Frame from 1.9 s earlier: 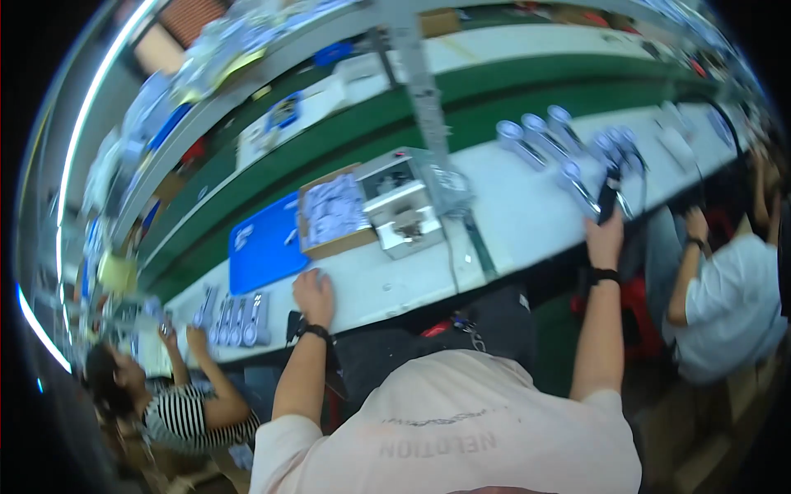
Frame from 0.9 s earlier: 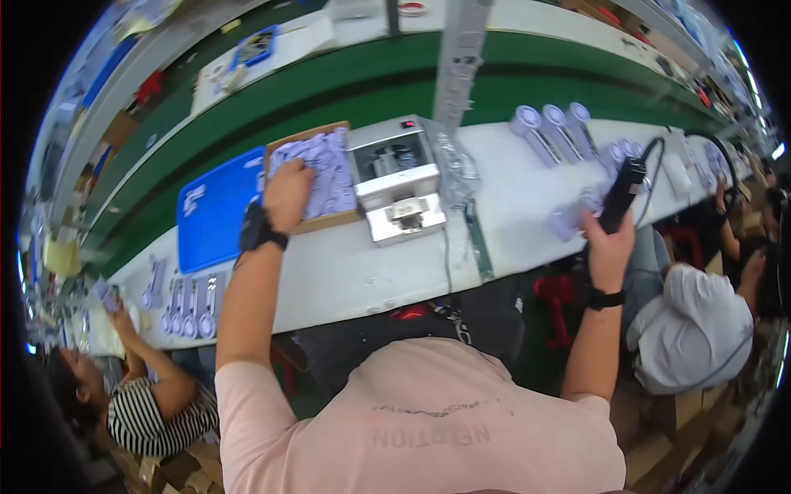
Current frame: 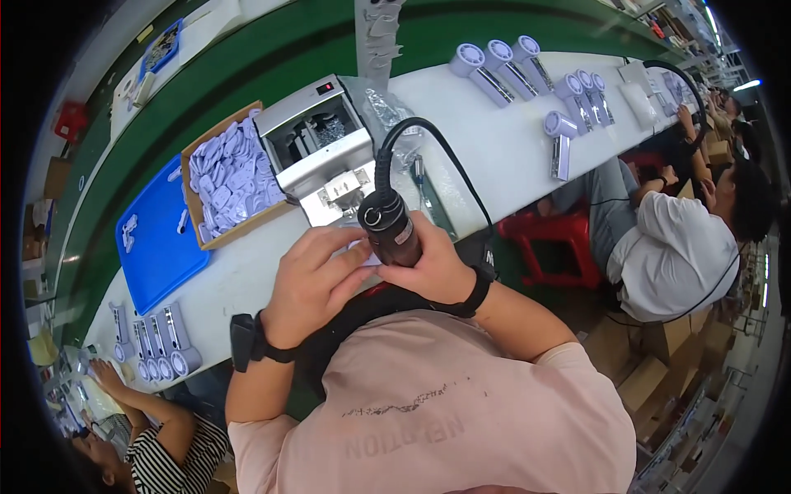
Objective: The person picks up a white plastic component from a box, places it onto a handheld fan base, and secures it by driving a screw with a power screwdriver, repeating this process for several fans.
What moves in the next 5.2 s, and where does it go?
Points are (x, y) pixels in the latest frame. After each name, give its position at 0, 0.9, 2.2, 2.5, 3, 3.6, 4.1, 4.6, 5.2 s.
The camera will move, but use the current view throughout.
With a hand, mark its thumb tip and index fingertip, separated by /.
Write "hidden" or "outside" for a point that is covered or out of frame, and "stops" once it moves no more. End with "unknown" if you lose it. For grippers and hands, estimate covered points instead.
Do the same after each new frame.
black power screwdriver: (389, 228) (471, 214) (387, 276) (335, 270) (361, 325) (375, 156) (374, 313) (370, 323) (379, 171)
lavender handheld fan: (368, 254) (349, 275) (346, 276) (347, 279) (358, 282) (343, 283) (356, 276) (352, 274) (347, 283)
white plastic base cover: (367, 251) (350, 265) (357, 265) (359, 266) (370, 272) (362, 270) (368, 264) (365, 260) (365, 271)
left hand: (366, 265)/(371, 240) (348, 283)/(344, 259) (370, 274)/(354, 249) (368, 273)/(357, 250) (384, 285)/(366, 260) (373, 285)/(352, 259) (377, 281)/(364, 261) (378, 278)/(368, 263) (375, 285)/(355, 259)
right hand: (377, 270)/(385, 226) (437, 236)/(437, 199) (384, 300)/(380, 187) (327, 289)/(309, 201) (351, 358)/(363, 273) (340, 185)/(343, 155) (366, 354)/(378, 253) (351, 354)/(365, 272) (339, 185)/(348, 143)

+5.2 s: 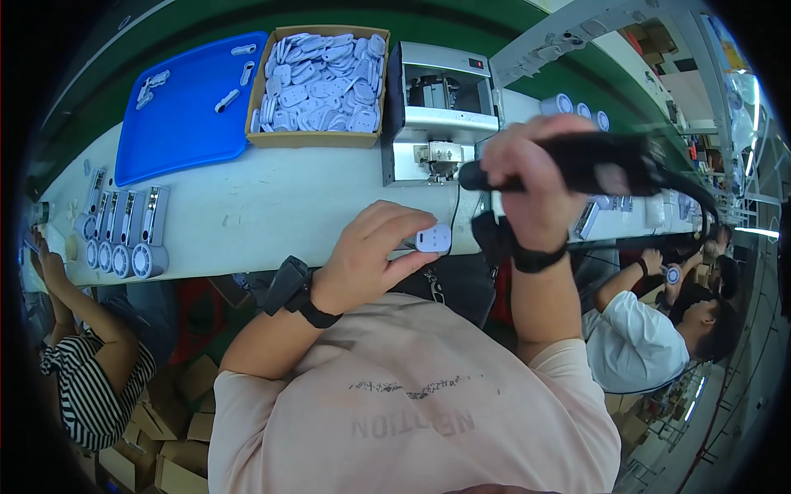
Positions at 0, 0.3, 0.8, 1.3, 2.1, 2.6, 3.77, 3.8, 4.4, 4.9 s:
black power screwdriver: (562, 164) (521, 142) (609, 252) (617, 251) (575, 144) (600, 152) (469, 220) (468, 222) (487, 220) (474, 226)
lavender handheld fan: (420, 242) (420, 240) (419, 238) (427, 241) (216, 208) (209, 213) stops
lavender handheld fan: (557, 110) (557, 110) (557, 110) (557, 110) (557, 110) (566, 136) (564, 155) stops
left hand: (432, 257)/(434, 223) (432, 255)/(434, 221) (431, 251)/(435, 218) (433, 256)/(440, 224) (240, 217)/(234, 178) (245, 89)/(239, 71) (426, 242)/(441, 224) (426, 245)/(441, 228) (420, 252)/(435, 232) (431, 252)/(443, 230)
right hand: (519, 153)/(544, 127) (467, 141)/(485, 117) (601, 264)/(618, 205) (557, 256)/(583, 202) (563, 155)/(574, 150) (580, 155)/(594, 153) (441, 251)/(448, 211) (440, 252)/(447, 212) (448, 252)/(452, 214) (441, 257)/(447, 219)

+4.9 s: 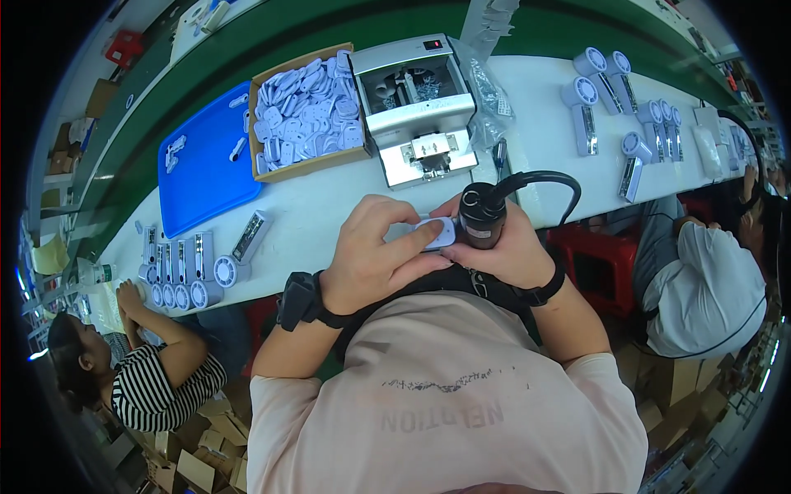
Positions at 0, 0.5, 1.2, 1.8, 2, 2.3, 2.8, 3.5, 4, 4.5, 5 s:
black power screwdriver: (481, 216) (551, 181) (509, 142) (551, 234) (539, 253) (541, 270) (489, 118) (534, 273) (522, 236) (509, 292) (502, 128)
lavender handheld fan: (426, 235) (427, 238) (424, 243) (443, 246) (447, 244) (447, 249) (430, 255) (440, 244) (449, 247) (444, 238) (432, 244)
white plastic base cover: (436, 232) (436, 233) (436, 236) (450, 239) (452, 238) (454, 240) (441, 248) (443, 236) (456, 243) (450, 232) (440, 237)
left hand: (435, 252)/(437, 229) (436, 256)/(440, 233) (442, 250)/(434, 223) (454, 251)/(449, 227) (459, 251)/(454, 228) (461, 257)/(452, 224) (445, 263)/(434, 231) (446, 254)/(444, 230) (459, 262)/(460, 245) (459, 253)/(455, 237) (448, 255)/(435, 221)
right hand: (450, 254)/(451, 214) (496, 228)/(500, 185) (463, 146)/(485, 113) (460, 237)/(508, 151) (448, 251)/(499, 182) (466, 267)/(543, 195) (434, 142)/(442, 113) (473, 286)/(550, 201) (468, 269)/(522, 181) (456, 309)/(512, 232) (439, 132)/(466, 94)

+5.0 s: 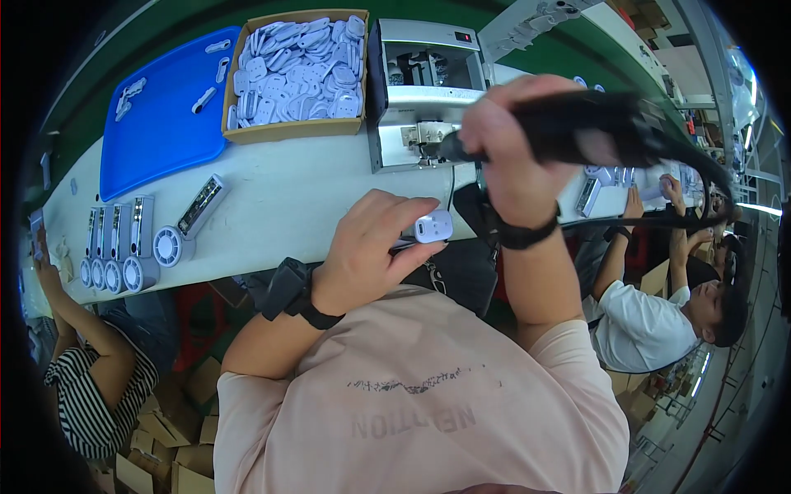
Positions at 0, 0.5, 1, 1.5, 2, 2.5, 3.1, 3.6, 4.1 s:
black power screwdriver: (554, 132) (548, 139) (587, 179) (615, 253) (605, 256) (601, 230) (565, 155) (588, 200) (516, 204)
lavender handheld fan: (418, 233) (418, 236) (417, 239) (417, 232) (444, 236) (217, 208) (218, 214) (221, 237) (221, 237)
lavender handheld fan: (559, 129) (559, 129) (559, 129) (559, 129) (559, 129) (559, 129) (558, 129) (546, 188) (485, 216)
white plastic base cover: (434, 226) (434, 228) (433, 231) (432, 224) (463, 212) hidden hidden hidden hidden
left hand: (436, 246)/(435, 208) (434, 247)/(437, 212) (432, 249)/(435, 214) (435, 245)/(438, 208) (445, 241)/(456, 201) (205, 219)/(205, 182) (223, 218)/(198, 199) (269, 84)/(269, 76) (352, 170)/(374, 158)
right hand: (489, 118)/(527, 92) (481, 115)/(511, 98) (538, 148)/(555, 130) (564, 253)/(621, 199) (582, 246)/(622, 211) (580, 216)/(591, 214) (555, 164)/(568, 162) (571, 210)/(591, 188) (490, 229)/(506, 188)

